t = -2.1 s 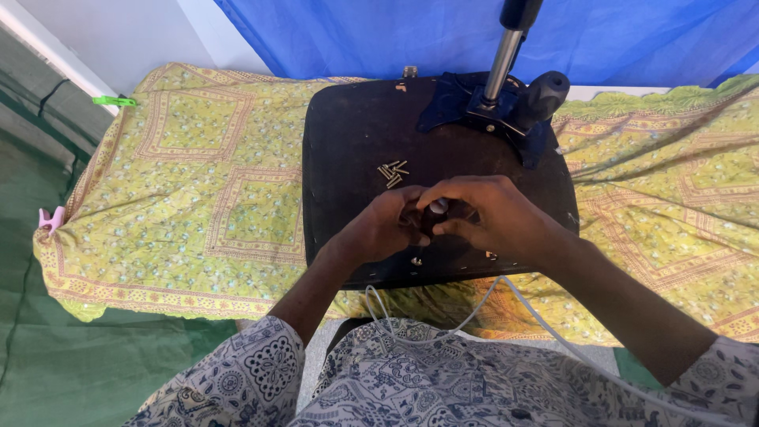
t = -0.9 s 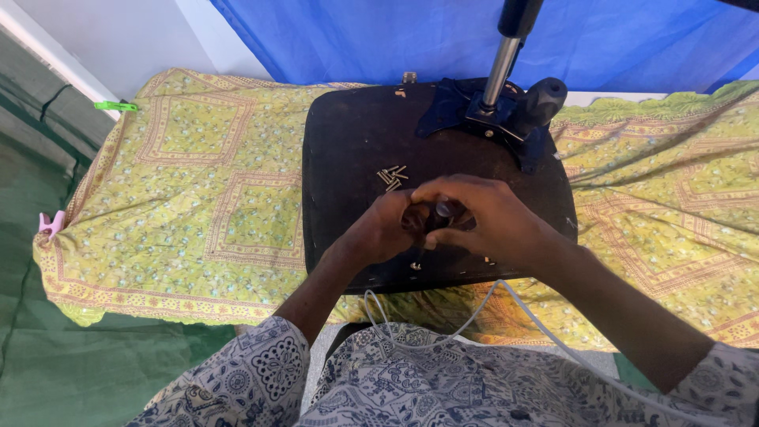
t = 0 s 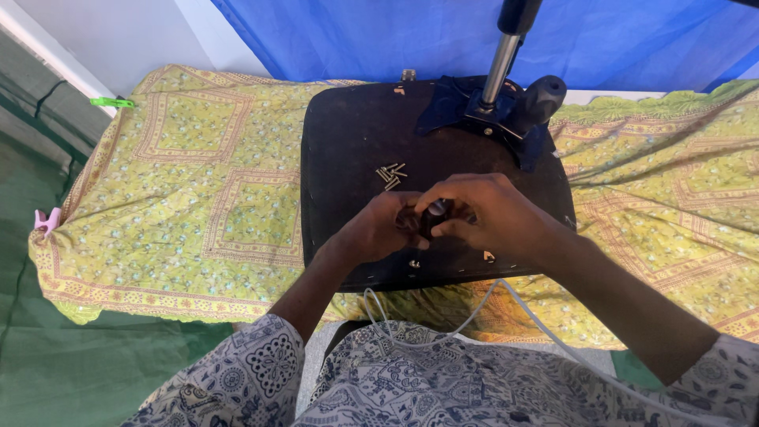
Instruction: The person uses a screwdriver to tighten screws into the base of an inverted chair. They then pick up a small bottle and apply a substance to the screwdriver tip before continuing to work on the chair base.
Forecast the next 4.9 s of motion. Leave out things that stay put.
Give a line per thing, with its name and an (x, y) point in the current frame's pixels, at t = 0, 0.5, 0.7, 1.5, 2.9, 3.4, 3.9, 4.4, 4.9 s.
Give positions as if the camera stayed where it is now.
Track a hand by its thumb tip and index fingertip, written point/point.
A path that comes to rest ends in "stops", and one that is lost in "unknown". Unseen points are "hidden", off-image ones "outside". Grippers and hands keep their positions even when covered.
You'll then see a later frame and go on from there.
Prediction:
screwdriver with dark red handle: (432, 218) (432, 216) (433, 217) (436, 220) (442, 217) (429, 216) (430, 209) (435, 214) (418, 212)
small metal screw: (414, 263) (413, 265) (413, 264) (413, 264) (417, 264) (413, 259) (406, 249) (396, 253) (389, 255)
right hand: (434, 235)/(420, 207) (427, 235)/(426, 196) (432, 235)/(424, 206) (435, 239)/(425, 210) (441, 238)/(434, 210) (432, 235)/(421, 200) (425, 224)/(437, 196) (426, 226)/(417, 201) (414, 231)/(406, 195)

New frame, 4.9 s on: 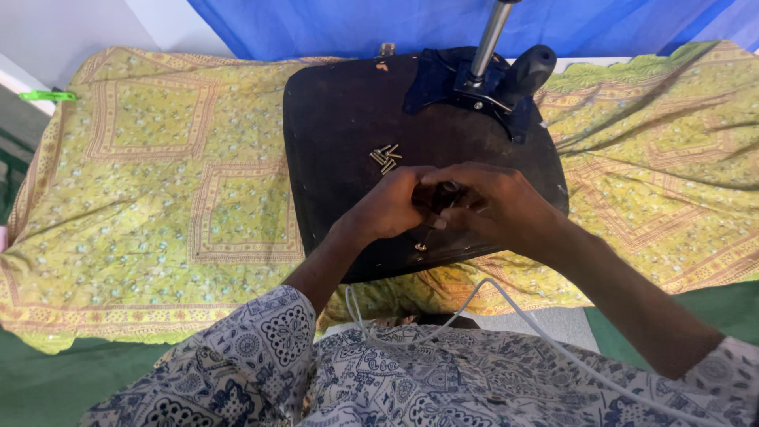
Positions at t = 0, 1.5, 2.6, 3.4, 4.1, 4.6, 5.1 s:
screwdriver with dark red handle: (441, 198) (456, 208) (445, 200) (444, 207) (443, 201) (448, 198) (448, 210)
left hand: (447, 227)/(455, 193) (452, 238)/(455, 203) (441, 225)/(449, 206) (442, 236)/(441, 196) (430, 222)/(445, 200) (452, 230)/(446, 199) (450, 240)/(443, 200)
right hand: (444, 219)/(432, 182) (444, 228)/(453, 199) (438, 217)/(448, 190) (456, 229)/(437, 202) (451, 213)/(449, 197) (447, 221)/(439, 187) (455, 231)/(444, 211)

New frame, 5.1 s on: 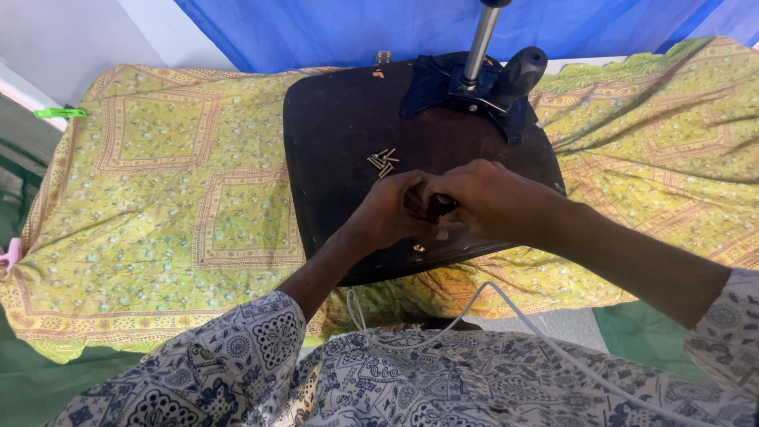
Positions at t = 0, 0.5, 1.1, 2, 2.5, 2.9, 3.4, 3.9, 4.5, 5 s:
screwdriver with dark red handle: (439, 206) (437, 201) (447, 211) (507, 229) (509, 193) (515, 197) (513, 192) (513, 186) stops
small metal screw: hidden hidden hidden hidden (448, 192) (490, 220) (495, 223) (503, 224) stops
left hand: (443, 236)/(436, 197) (436, 232)/(418, 203) (430, 241)/(421, 215) (384, 155)/(387, 156) (450, 181)/(444, 179) (491, 209)/(486, 208) (500, 223)/(497, 212) (508, 220)/(503, 214) (510, 225)/(508, 215) (507, 229)/(505, 217)
right hand: (446, 226)/(434, 207) (440, 218)/(435, 198) (438, 230)/(441, 204) (523, 245)/(530, 240) (536, 197)/(534, 205) (542, 190)/(536, 195) (536, 184)/(549, 184) (538, 183)/(547, 184) (538, 185)/(545, 186) (541, 185)/(551, 183)

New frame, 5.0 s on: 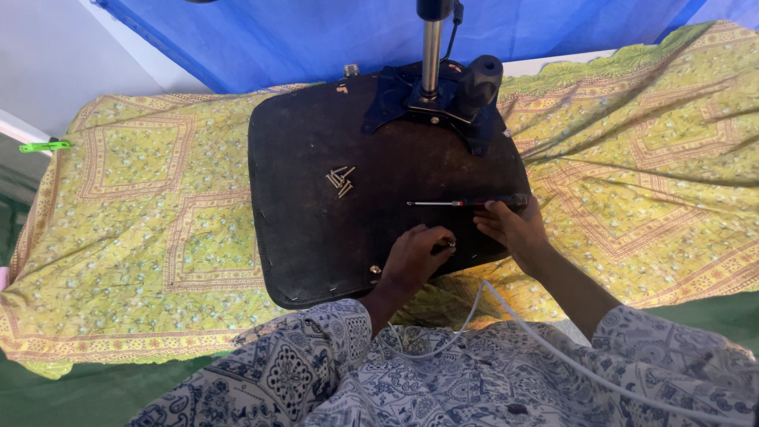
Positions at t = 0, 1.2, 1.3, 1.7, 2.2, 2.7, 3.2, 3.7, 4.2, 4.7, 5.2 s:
screwdriver with dark red handle: (468, 203) (493, 201) (494, 202) (476, 201) (478, 200) (467, 203) (473, 200) (463, 202) (472, 208) (473, 205) (474, 198)
left hand: (452, 252)/(450, 239) (452, 254)/(450, 249) (452, 254)/(449, 249) (452, 254)/(449, 249) (478, 231)/(466, 211) (467, 228)/(466, 211) (470, 229)/(468, 215) (473, 236)/(464, 199) (471, 237)/(475, 195) (472, 232)/(474, 193) (473, 230)/(475, 187)
right hand: (493, 204)/(506, 200) (488, 210)/(507, 173) (487, 210)/(506, 174) (469, 213)/(483, 175) (461, 215)/(480, 180) (467, 213)/(462, 184) (463, 215)/(478, 177) (463, 218)/(472, 180) (476, 222)/(461, 185) (476, 217)/(462, 181) (467, 214)/(466, 171)

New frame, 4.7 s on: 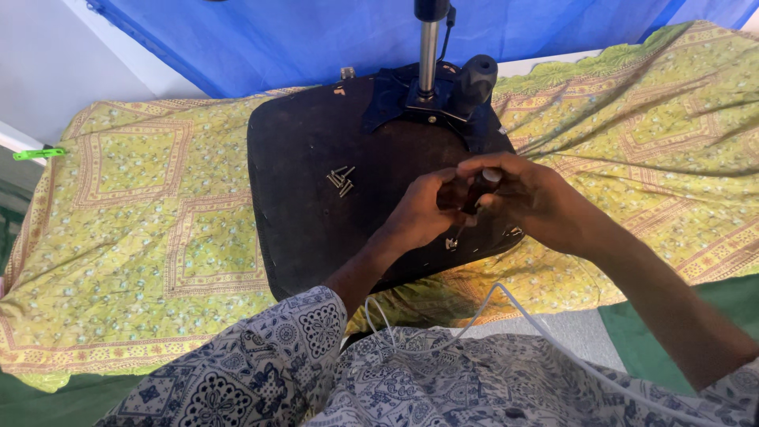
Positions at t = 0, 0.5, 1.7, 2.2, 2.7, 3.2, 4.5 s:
right hand: (483, 205)/(468, 171) (474, 202)/(471, 162) (477, 202)/(478, 163) (474, 198)/(469, 165) (474, 204)/(485, 168) (479, 208)/(475, 175) (473, 204)/(488, 170)

